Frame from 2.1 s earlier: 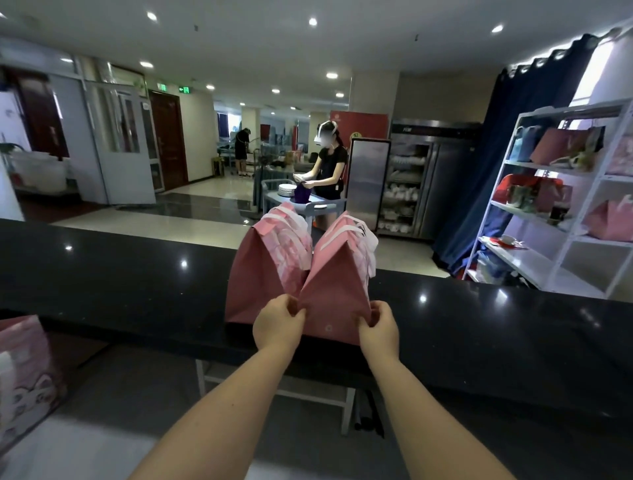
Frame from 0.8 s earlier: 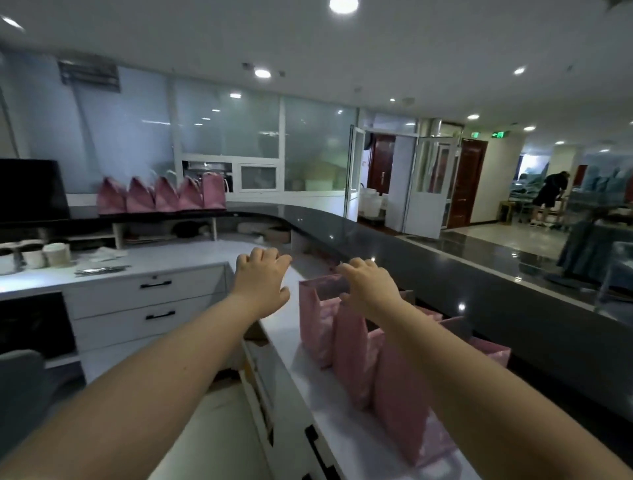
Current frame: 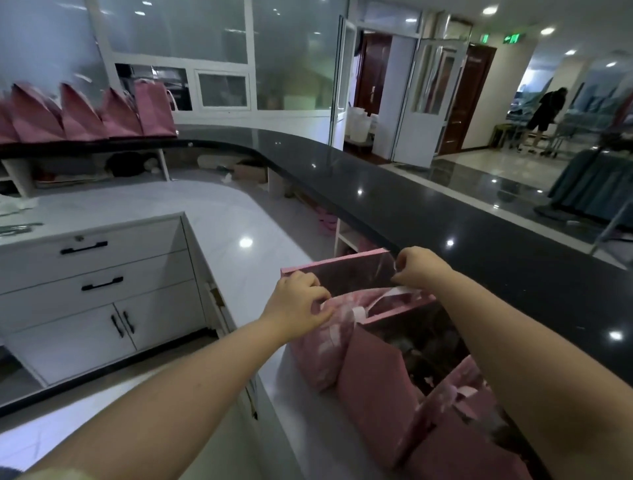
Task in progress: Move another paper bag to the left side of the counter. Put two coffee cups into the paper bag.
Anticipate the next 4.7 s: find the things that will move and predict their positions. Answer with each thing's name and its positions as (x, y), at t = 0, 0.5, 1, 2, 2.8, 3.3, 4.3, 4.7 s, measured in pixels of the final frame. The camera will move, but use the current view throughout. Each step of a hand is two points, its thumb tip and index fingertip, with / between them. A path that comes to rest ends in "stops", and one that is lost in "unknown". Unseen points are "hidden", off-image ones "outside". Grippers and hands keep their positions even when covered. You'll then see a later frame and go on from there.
pink paper bag with cat print: (331, 322) (293, 267) (174, 240) (104, 205) (122, 201) stops
brown coffee cup with white lid: outside outside outside outside outside outside outside (27, 125)
left hand: (333, 309)/(326, 301) (236, 220)/(235, 219) (87, 197)/(86, 194) (44, 159)/(47, 157) outside outside outside (14, 145)/(19, 140)
right hand: (393, 278)/(397, 270) (305, 213)/(304, 212) (165, 180)/(162, 181) (107, 150)/(107, 151) (1, 154)/outside outside outside (20, 129)/(15, 109)

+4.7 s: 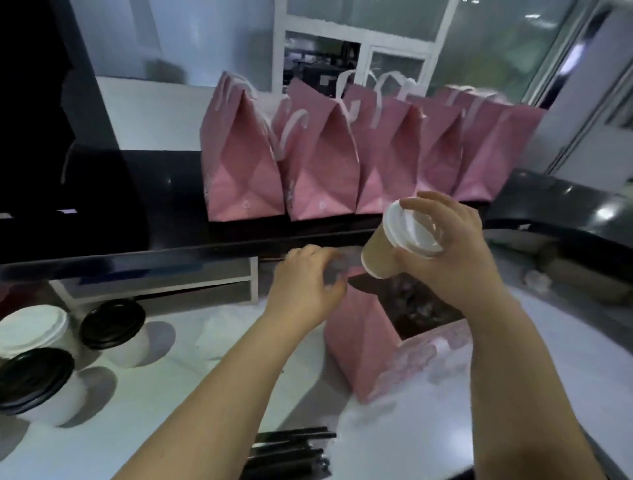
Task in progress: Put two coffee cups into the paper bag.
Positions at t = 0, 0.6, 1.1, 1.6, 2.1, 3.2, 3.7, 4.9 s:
pink paper bag with cat print: (396, 332) (414, 330) (411, 332) (395, 346) (372, 322) (372, 322) (372, 322) (391, 336)
brown coffee cup with white lid: (398, 240) (417, 314) (396, 316) (382, 343) (416, 331) stops
white coffee cup with black lid: (40, 388) (40, 388) (40, 388) (40, 388) (40, 388) (28, 397) (69, 345) (439, 313)
left hand: (343, 277)/(342, 257) (407, 326)/(381, 273) (421, 356)/(392, 266) (430, 368)/(404, 273) (403, 292)/(388, 284) outside outside (432, 350)/(407, 257)
right hand: (394, 257)/(401, 204) (419, 324)/(399, 287) (401, 332)/(383, 287) (383, 356)/(364, 317) (401, 314)/(381, 288) (4, 426)/outside (45, 379)/(26, 316) (438, 316)/(422, 274)

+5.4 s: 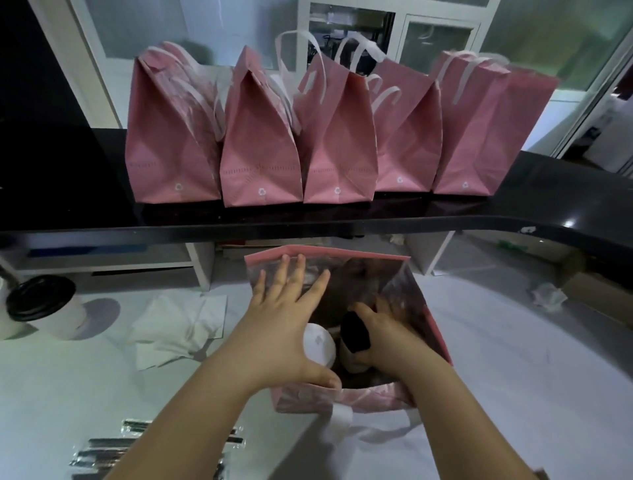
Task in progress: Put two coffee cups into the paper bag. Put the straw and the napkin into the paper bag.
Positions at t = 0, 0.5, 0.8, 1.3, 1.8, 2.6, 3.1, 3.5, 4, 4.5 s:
white coffee cup with black lid: (355, 341) (346, 355) (355, 332) stops
wrapped black straws: hidden hidden hidden (158, 441) (175, 422) (204, 267) (322, 269) hidden hidden hidden
left hand: (341, 381)/(326, 263) (342, 382)/(328, 271) (289, 326)/(294, 280) (99, 416)/(107, 381) (62, 442)/(80, 412) (186, 299)/(198, 269) (308, 317)/(303, 282) (304, 309)/(292, 254) (170, 281)/(167, 246) (92, 360)/(100, 332)
right hand: (349, 355)/(349, 304) (333, 361)/(344, 311) (336, 305)/(327, 279) (168, 400)/(152, 394) (175, 419)/(173, 420) (229, 265)/(205, 263) (335, 282)/(329, 277) (332, 298)/(320, 287) (204, 270)/(194, 250) (159, 342)/(161, 323)

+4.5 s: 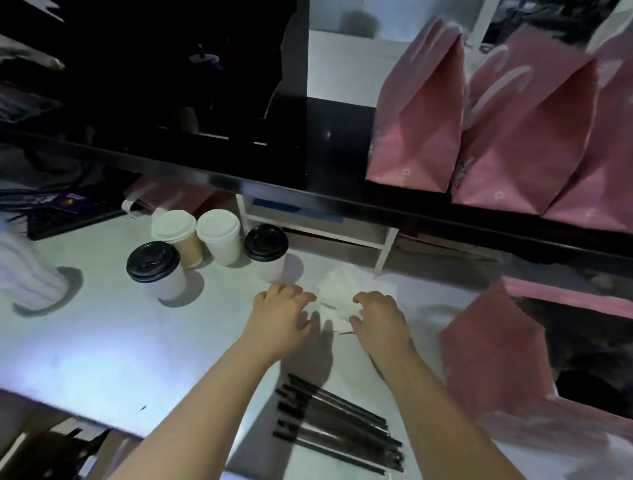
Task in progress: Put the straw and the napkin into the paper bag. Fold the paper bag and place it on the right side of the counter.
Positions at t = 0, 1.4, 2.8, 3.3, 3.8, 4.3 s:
pink paper bag with cat print: (544, 371) (544, 371) (598, 409) (569, 423) (567, 420) (555, 404)
white paper napkin: (339, 297) outside (605, 380) hidden hidden hidden
left hand: (314, 315)/(316, 291) (543, 299)/(546, 275) (564, 423)/(549, 361) (537, 400)/(533, 383) (543, 391)/(545, 381) (538, 368)/(517, 353)
right hand: (354, 315)/(354, 297) outside outside outside outside outside

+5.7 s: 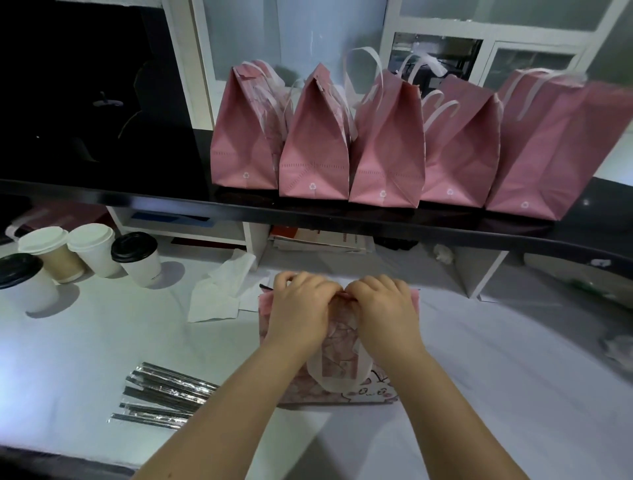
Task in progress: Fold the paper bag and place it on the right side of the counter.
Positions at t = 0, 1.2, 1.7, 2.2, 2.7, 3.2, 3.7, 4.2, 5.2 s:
pink paper bag with cat print: (339, 346) (337, 327) (335, 324) (360, 290) (469, 352) hidden hidden hidden hidden
left hand: (326, 300)/(340, 294) (270, 270)/(281, 267) (280, 362)/(274, 333) (288, 306)/(295, 299) (343, 321)/(349, 318) outside unknown
right hand: (359, 313)/(351, 303) (416, 285)/(403, 282) (374, 360)/(381, 332) (400, 345)/(412, 340) (474, 475)/(488, 464) unknown

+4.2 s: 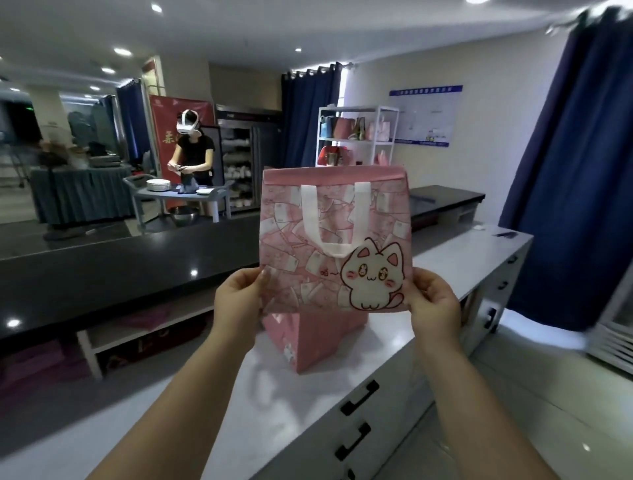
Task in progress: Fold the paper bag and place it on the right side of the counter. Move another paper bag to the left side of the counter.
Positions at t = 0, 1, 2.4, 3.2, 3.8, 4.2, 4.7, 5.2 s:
pink paper bag with cat print: (335, 240) (389, 201) (312, 214) (308, 218) (317, 212) (319, 217) (319, 217) hidden
pink paper bag with cat print: (309, 336) (309, 336) (309, 336) (309, 336) (309, 336) (309, 336) (309, 336) (301, 303)
left hand: (270, 271)/(271, 273) (397, 206)/(400, 209) (358, 208)/(352, 202) (348, 212)/(349, 210) (355, 215)/(353, 213) (347, 211)/(342, 204) (334, 266)/(328, 262) (317, 277)/(308, 285)
right hand: (405, 279)/(407, 272) (416, 221)/(423, 204) (364, 204)/(361, 199) (365, 209)/(363, 204) (374, 208)/(373, 202) (357, 208)/(356, 201) (329, 245)/(325, 242) (293, 260)/(288, 260)

